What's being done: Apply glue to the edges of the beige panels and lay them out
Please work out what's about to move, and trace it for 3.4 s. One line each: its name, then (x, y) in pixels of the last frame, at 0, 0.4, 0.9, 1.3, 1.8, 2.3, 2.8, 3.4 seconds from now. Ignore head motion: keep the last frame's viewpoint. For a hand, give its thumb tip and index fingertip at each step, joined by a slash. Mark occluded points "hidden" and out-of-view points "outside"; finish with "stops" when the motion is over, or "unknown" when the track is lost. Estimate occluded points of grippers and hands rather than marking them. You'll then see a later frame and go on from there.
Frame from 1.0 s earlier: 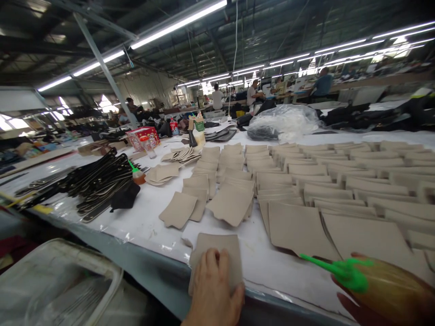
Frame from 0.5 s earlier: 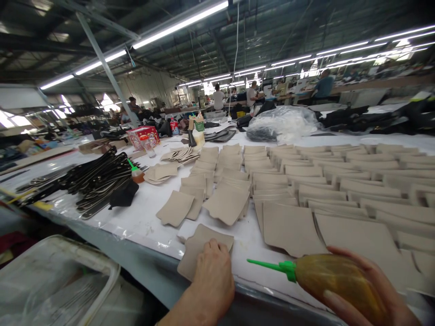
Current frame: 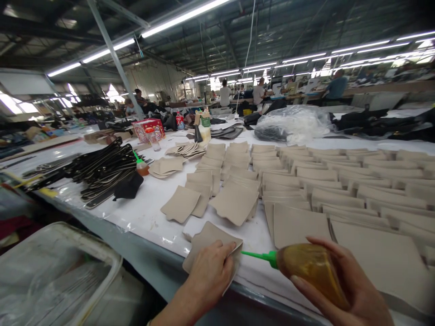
amber glue bottle with green nozzle: (306, 269) (290, 257) (291, 257) (292, 257) (290, 264) (293, 259) (292, 265) (291, 279)
right hand: (299, 269)/(310, 243) (278, 259)/(290, 235) (281, 261)/(290, 237) (284, 257)/(294, 236) (281, 263)/(288, 240) (288, 260)/(295, 238) (285, 266)/(293, 246) (284, 279)/(290, 254)

